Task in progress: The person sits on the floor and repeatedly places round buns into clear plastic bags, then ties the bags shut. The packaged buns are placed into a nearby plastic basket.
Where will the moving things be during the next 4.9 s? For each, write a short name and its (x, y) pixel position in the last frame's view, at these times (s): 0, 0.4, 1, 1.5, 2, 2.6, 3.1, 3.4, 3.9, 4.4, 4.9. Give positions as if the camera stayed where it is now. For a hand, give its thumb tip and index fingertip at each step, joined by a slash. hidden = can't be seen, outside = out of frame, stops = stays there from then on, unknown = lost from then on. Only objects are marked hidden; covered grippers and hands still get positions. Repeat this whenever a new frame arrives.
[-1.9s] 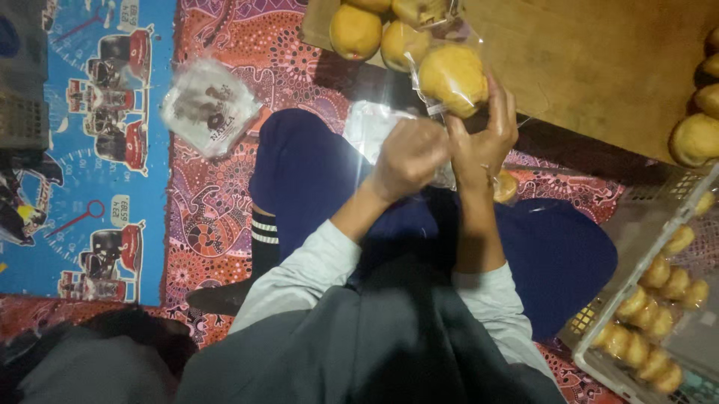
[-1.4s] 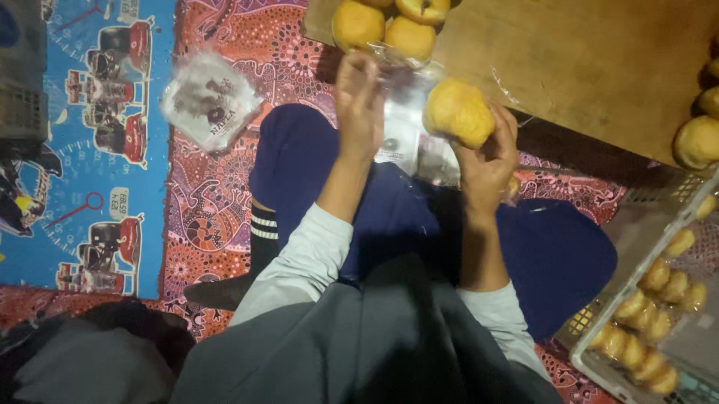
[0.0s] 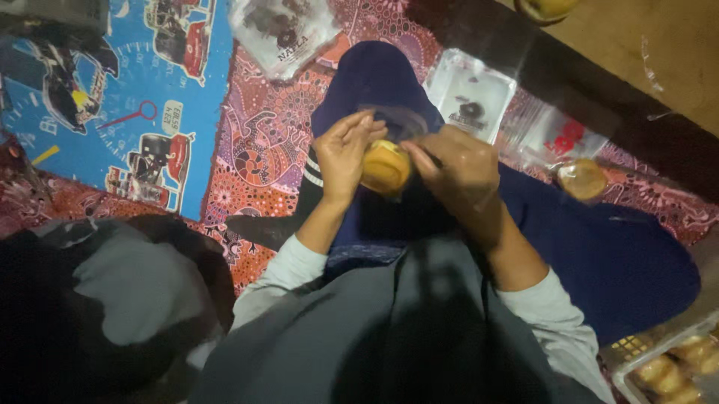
round golden bun: (385, 167) (394, 161) (391, 155) (434, 81) (511, 127) (604, 153) stops
clear plastic bag: (390, 151) (394, 159) (393, 144) (431, 87) (507, 126) (600, 153) stops
round golden bun: hidden hidden hidden hidden hidden hidden hidden hidden hidden outside (485, 46)
clear plastic bag: hidden hidden hidden hidden hidden hidden (471, 92) (498, 79) (527, 37) (452, 9) (492, 47)
left hand: (369, 111)/(376, 105) (378, 139)/(384, 134) (335, 116)/(374, 116) (361, 99)/(359, 115) (478, 103)/(476, 91) (457, 75)/(466, 61) (465, 90)/(473, 81) (489, 54)/(493, 15) (514, 37)/(510, 9) outside outside
right hand: (402, 140)/(410, 136) (423, 117)/(419, 95) (414, 145)/(401, 134) (457, 95)/(463, 114) (523, 129)/(525, 119) (529, 99)/(552, 81) (491, 83)/(512, 72) (517, 73)/(527, 59) (513, 84)/(526, 48) outside (483, 81)/(526, 28)

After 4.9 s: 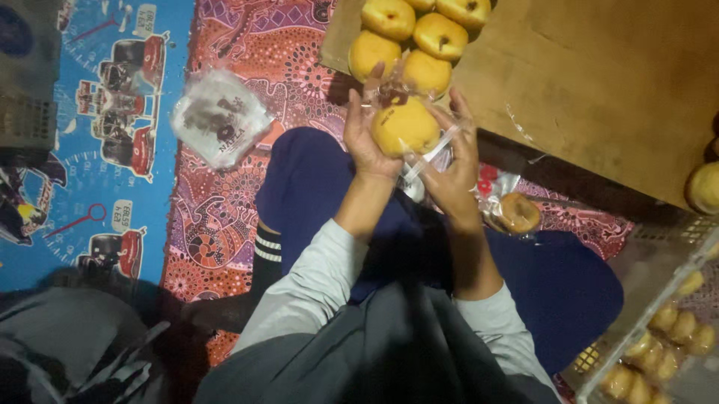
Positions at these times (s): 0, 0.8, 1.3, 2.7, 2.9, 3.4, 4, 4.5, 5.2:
round golden bun: (519, 212) (519, 212) (519, 212) (519, 212) (519, 212) (538, 215) outside hidden hidden
clear plastic bag: (516, 210) (516, 210) (516, 210) (516, 210) (516, 210) (536, 214) outside hidden hidden
bun wrapped in clear plastic: (527, 210) (527, 210) (527, 210) (527, 210) (527, 210) (543, 215) (560, 220) (543, 219) outside
round golden bun: (406, 129) (343, 231) (355, 225) (344, 186) (398, 186) (542, 197) outside hidden hidden
clear plastic bag: (411, 129) (347, 218) (356, 216) (348, 185) (398, 186) (542, 197) outside hidden hidden
left hand: (356, 96)/(382, 75) (324, 194)/(334, 188) (330, 206)/(340, 198) (319, 201)/(320, 213) (373, 201)/(371, 206) (535, 190)/(520, 184) (548, 205)/(536, 194) (527, 207)/(518, 190) (568, 200)/(558, 203)
right hand: (410, 157)/(434, 114) (356, 221)/(359, 216) (375, 171)/(370, 147) (415, 181)/(425, 167) (428, 193)/(436, 168) (553, 195)/(567, 193) outside outside outside

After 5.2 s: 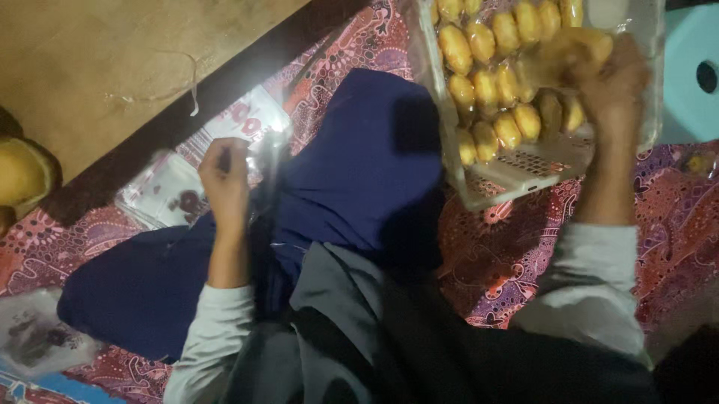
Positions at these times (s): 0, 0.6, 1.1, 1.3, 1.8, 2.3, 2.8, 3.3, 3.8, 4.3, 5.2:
left hand: (248, 142)/(254, 148) (238, 178)/(238, 174) (246, 193)/(244, 186) (247, 193)/(248, 182) (259, 194)/(254, 182) (266, 197)/(257, 180) (268, 196)/(259, 182) (269, 198)/(258, 185) (269, 200)/(258, 186) (246, 198)/(240, 192) (151, 218)/(148, 216)
right hand: (561, 64)/(582, 45) (446, 156)/(445, 140) (557, 34)/(582, 6) (527, 29)/(543, 7) (460, 67)/(462, 36) (511, 82)/(542, 58) (477, 86)/(516, 54) (539, 119)/(565, 87) (508, 124)/(524, 115) (483, 138)/(489, 132) (135, 196)/(126, 170)

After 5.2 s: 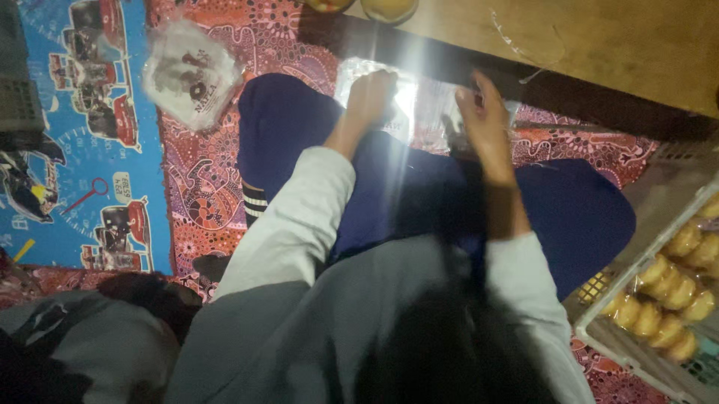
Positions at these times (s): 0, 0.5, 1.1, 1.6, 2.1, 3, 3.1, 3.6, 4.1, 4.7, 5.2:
round golden bun: (389, 8) (389, 8) (389, 8) (420, 71) (378, 78) (349, 112) (345, 143) (339, 153) (339, 153) (345, 106) (342, 124)
clear plastic bag: (399, 103) (395, 100) (388, 58) (326, 57) (378, 71) (358, 118) (344, 135) (335, 151) (336, 142) (342, 107) (339, 122)
left hand: (391, 98)/(390, 94) (375, 79)/(367, 51) (344, 43)/(335, 32) (294, 50)/(313, 28) (322, 43)/(342, 27) (339, 132)/(346, 125) (319, 127)/(327, 121) (326, 127)/(331, 119) (281, 129)/(294, 110) (300, 115)/(311, 96) (303, 121)/(304, 132)
right hand: (456, 93)/(471, 72) (418, 95)/(419, 75) (427, 46)/(434, 39) (399, 90)/(443, 43) (377, 115)/(393, 57) (370, 126)/(365, 113) (367, 135)/(373, 126) (334, 119)/(319, 97) (359, 141)/(346, 126) (386, 74)/(381, 101) (376, 89)/(390, 109)

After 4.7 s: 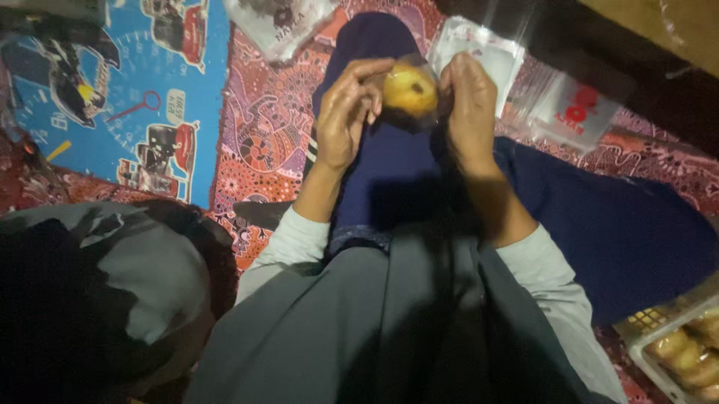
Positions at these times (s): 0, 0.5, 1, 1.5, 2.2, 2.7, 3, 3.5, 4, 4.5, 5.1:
round golden bun: (409, 91) (400, 108) (401, 118) (499, 119) (635, 184) hidden hidden hidden hidden hidden hidden
clear plastic bag: (409, 91) (401, 106) (405, 118) (500, 122) (631, 182) hidden hidden hidden hidden hidden hidden
clear plastic bag: hidden hidden hidden hidden hidden (452, 63) (462, 66) (468, 47) outside outside outside
left hand: (365, 92)/(380, 73) (364, 99)/(361, 110) (373, 128)/(373, 139) (460, 129)/(455, 137) (605, 163)/(602, 160) (416, 40)/(412, 35) (423, 37)/(424, 31) (460, 58)/(464, 47) (455, 20)/outside outside outside
right hand: (463, 64)/(449, 92) (448, 78)/(456, 102) (489, 105)/(499, 94) (548, 130)/(544, 128) (634, 211)/(652, 194) outside (642, 164)/(669, 146) (559, 103)/(588, 78) (496, 47)/(508, 11) (456, 34)/(456, 13) outside

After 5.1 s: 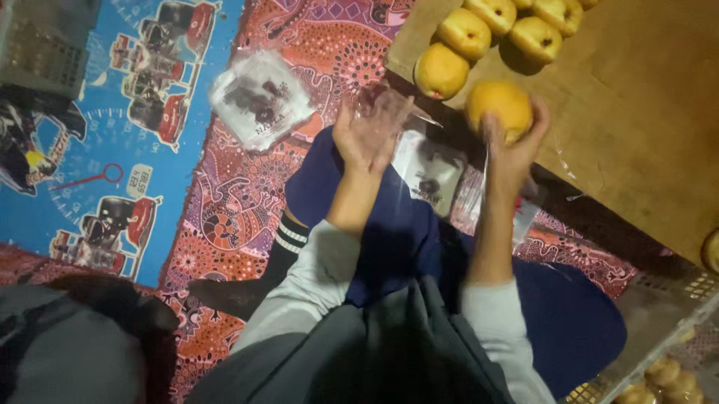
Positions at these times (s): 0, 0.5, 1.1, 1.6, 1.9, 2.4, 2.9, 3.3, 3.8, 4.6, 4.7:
round golden bun: (499, 109) (457, 129) (399, 176) (344, 221) (334, 225) (362, 214) (366, 185) (499, 167) (520, 219) stops
clear plastic bag: (382, 116) (463, 131) (404, 201) (340, 232) (328, 225) (360, 214) (369, 187) (497, 167) (521, 214) stops
clear plastic bag: hidden hidden hidden hidden hidden hidden hidden (424, 141) (438, 142) (414, 129) (402, 116)
left hand: (342, 94)/(377, 88) (450, 164)/(435, 131) (381, 191)/(390, 185) (341, 187)/(346, 179) (319, 194)/(329, 182) (317, 173)/(349, 172) (331, 175)/(333, 183) (437, 145)/(437, 128) (442, 158)/(434, 134) (417, 115)/(408, 100) (409, 105)/(403, 99)
right hand: (486, 114)/(531, 95) (437, 145)/(481, 109) (410, 187)/(406, 167) (355, 202)/(346, 180) (401, 190)/(408, 154) (396, 184)/(379, 178) (396, 172)/(398, 185) (501, 161)/(499, 161) (449, 152)/(451, 140) (419, 168)/(421, 152) (431, 200)/(428, 194)

